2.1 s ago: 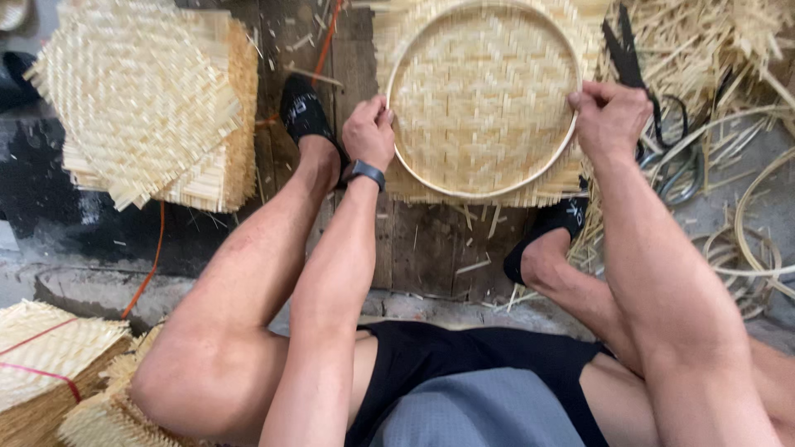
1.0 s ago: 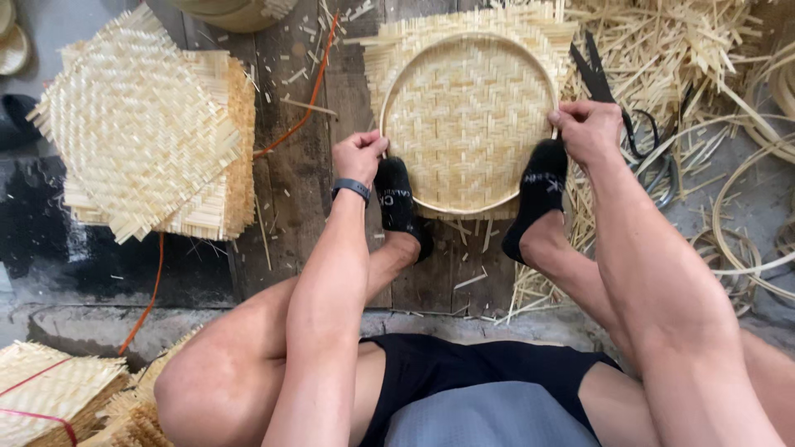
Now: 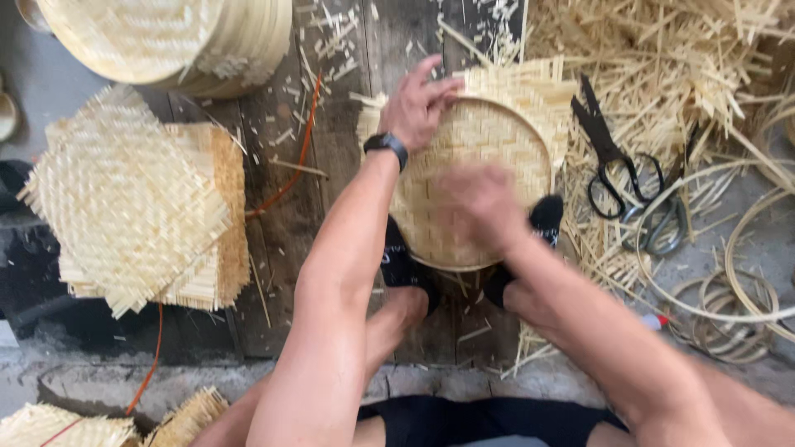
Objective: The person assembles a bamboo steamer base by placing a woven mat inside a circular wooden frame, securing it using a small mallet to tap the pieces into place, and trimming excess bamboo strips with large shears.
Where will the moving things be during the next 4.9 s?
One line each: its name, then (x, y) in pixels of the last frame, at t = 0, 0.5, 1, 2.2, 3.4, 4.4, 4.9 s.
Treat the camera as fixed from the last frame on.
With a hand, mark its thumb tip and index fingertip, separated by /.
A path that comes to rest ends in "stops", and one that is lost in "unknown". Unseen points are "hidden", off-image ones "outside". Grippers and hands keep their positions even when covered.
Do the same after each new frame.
thin bamboo hoop: (467, 183) (471, 184) (464, 187) (459, 183) (454, 166) (453, 198) (453, 187)
woven bamboo mat: (468, 174) (471, 181) (464, 184) (459, 180) (452, 142) (456, 197) (454, 185)
large black shears: (609, 153) (609, 153) (609, 153) (609, 153) (609, 153) (582, 157) (582, 211)
left hand: (452, 91)/(462, 83) (467, 82)/(449, 104) (461, 81)/(447, 100) (377, 110)/(385, 124) (307, 158)/(332, 153) (445, 140)/(439, 119) (469, 153)/(405, 138)
right hand: (445, 200)/(443, 175) (486, 96)/(494, 114) (517, 102)/(523, 115) (532, 98)/(529, 124) (618, 126)/(554, 134) (579, 193)/(609, 172) (568, 226)/(595, 225)

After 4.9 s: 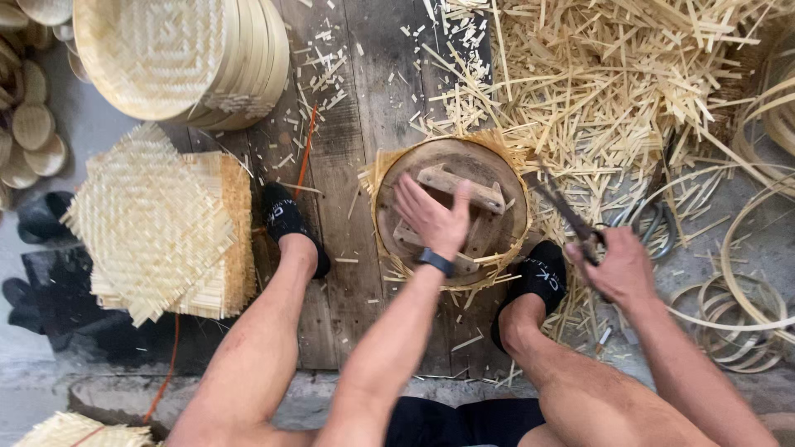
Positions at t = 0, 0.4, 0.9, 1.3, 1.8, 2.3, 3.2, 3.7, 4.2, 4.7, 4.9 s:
thin bamboo hoop: (452, 212) (453, 215) (454, 214) (452, 215) (449, 215) (448, 215) (446, 218) (446, 216) (448, 227) stops
large black shears: (584, 232) (569, 221) (569, 207) (571, 196) (568, 189) (561, 188) (559, 188) (555, 182) (542, 187) (534, 188) (530, 192)
left hand: (466, 181)/(406, 169) (489, 179)/(410, 186) (501, 194)/(423, 177) (498, 215)/(437, 171) (489, 232)/(457, 171) (482, 245)/(479, 184) (479, 248)/(451, 201) (476, 246)/(460, 198) (466, 272)/(469, 220) (448, 281)/(474, 229) (451, 277)/(473, 225)
right hand: (567, 247)/(597, 246) (569, 233)/(591, 240) (575, 216)/(596, 215) (580, 205)/(604, 203) (575, 201)/(608, 200) (564, 200)/(595, 198) (569, 202)/(597, 195) (564, 192)/(594, 193) (551, 206)/(581, 192) (549, 214)/(574, 190) (547, 225)/(573, 199)

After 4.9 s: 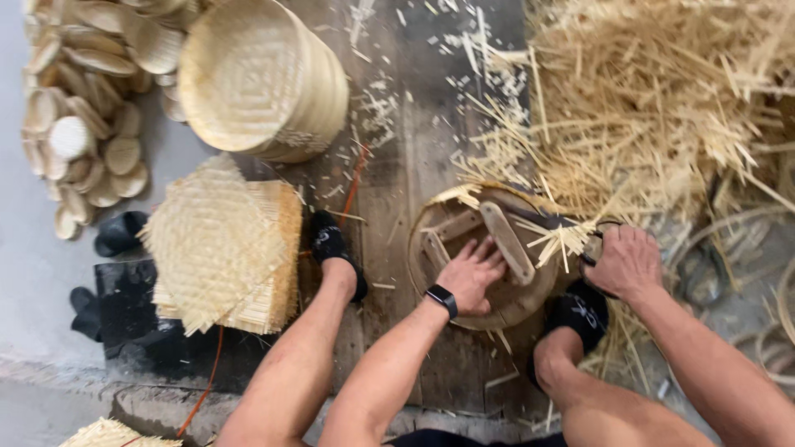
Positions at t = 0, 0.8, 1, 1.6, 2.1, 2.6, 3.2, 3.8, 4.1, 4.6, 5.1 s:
large black shears: (565, 227) (569, 220) (545, 216) (569, 216) (557, 219) (561, 221) (599, 204) (595, 191) (687, 273) (686, 86) (631, 205)
left hand: (482, 308)/(507, 257) (521, 268)/(481, 215) (519, 272)/(485, 216) (493, 297)/(509, 239) (480, 305)/(515, 266) (477, 306)/(517, 278) (471, 310)/(510, 294) (465, 317)/(508, 303) (470, 324)/(512, 307) (476, 316)/(507, 301) (496, 186)/(493, 180)
right hand: (583, 262)/(610, 237) (608, 234)/(623, 244) (561, 230)/(590, 216) (588, 225)/(618, 236) (590, 237)/(607, 236) (604, 240)/(617, 245) (627, 223)/(644, 228) (618, 202)/(643, 212) (674, 282)/(691, 277) (678, 102)/(723, 111) (602, 244)/(631, 227)

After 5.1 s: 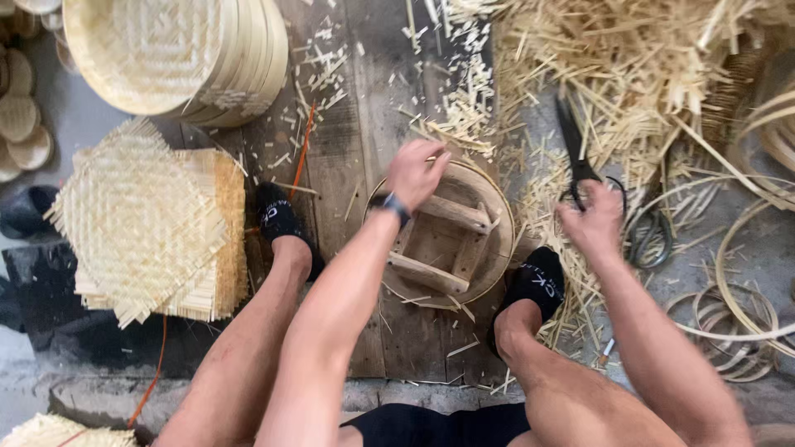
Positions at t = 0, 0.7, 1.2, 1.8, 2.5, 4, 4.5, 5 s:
thin bamboo hoop: (440, 233) (432, 232) (435, 236) (438, 236) (444, 201) (392, 115) outside hidden
woven bamboo mat: hidden hidden hidden hidden hidden (392, 115) outside hidden
round wooden stool-like mold: (440, 236) (440, 236) (427, 244) (430, 248) (442, 206) (527, 266) (459, 215) (401, 233)
woven bamboo mat: (134, 220) (134, 220) (134, 220) (134, 220) (134, 220) (134, 220) (134, 220) (119, 239)
left hand: (447, 152)/(443, 145) (454, 161)/(445, 162) (396, 185)/(387, 175) (374, 250)/(372, 254) (417, 266)/(408, 268) (378, 181)/(381, 171) (288, 259)/(270, 220) (227, 263)/(180, 239)
right hand: (552, 207)/(579, 189) (495, 210)/(501, 214) (500, 236)/(511, 236) (505, 235)/(512, 238) (512, 223)/(517, 232) (572, 261)/(555, 243) (552, 215)/(527, 198) (494, 261)/(486, 247)

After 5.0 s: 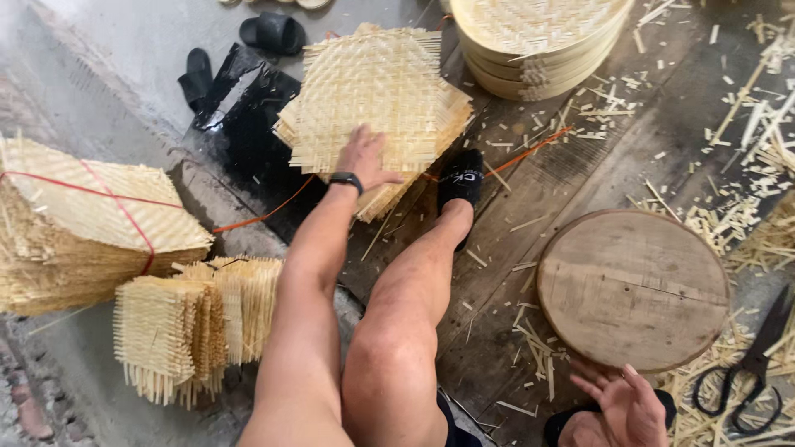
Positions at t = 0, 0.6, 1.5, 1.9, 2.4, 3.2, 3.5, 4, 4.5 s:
woven bamboo mat: (369, 102) (396, 62) (628, 292) (653, 297) (627, 293) (616, 278) (641, 280) stops
left hand: (398, 181)/(382, 135) (408, 113)/(412, 110) (543, 245)/(522, 243) (580, 277)/(565, 273) (554, 253)/(540, 250) (557, 245)/(543, 215) (759, 294)/(759, 245) outside/(762, 340) (736, 235)/(682, 313)
right hand: (628, 366)/(612, 347) (652, 362)/(631, 382) (667, 349)/(718, 358) (589, 328)/(621, 295) (591, 332)/(626, 299) outside outside outside (698, 301)/(772, 334)

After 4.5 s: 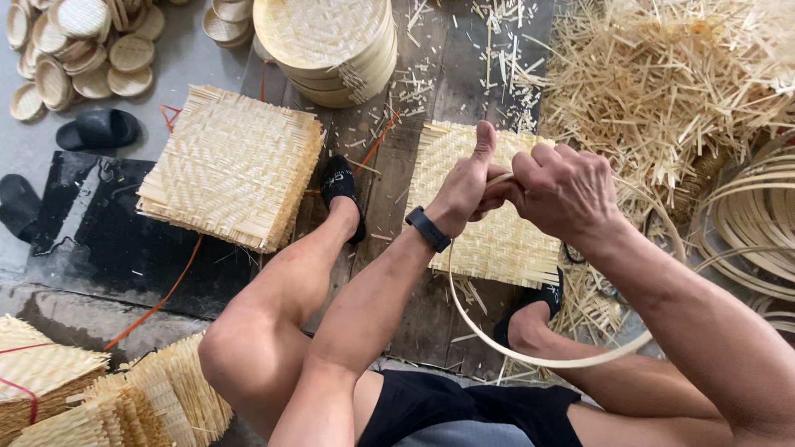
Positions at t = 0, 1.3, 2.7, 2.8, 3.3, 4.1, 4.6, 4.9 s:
thin bamboo hoop: (566, 267) (506, 174) (494, 204) (495, 203) (493, 200) (495, 187) (494, 203) (492, 205)
left hand: (481, 126)/(490, 191) (406, 140)/(417, 153) (421, 209)/(417, 206) (422, 209)/(417, 205) (434, 195)/(422, 177) (491, 148)/(483, 157) (489, 154)/(475, 169) (487, 153)/(471, 169)
right hand: (494, 179)/(538, 176) (587, 190)/(587, 180) (551, 218)/(558, 214) (552, 217)/(557, 214) (527, 223)/(541, 207) (506, 154)/(507, 153) (536, 167)/(530, 195) (537, 169)/(531, 193)

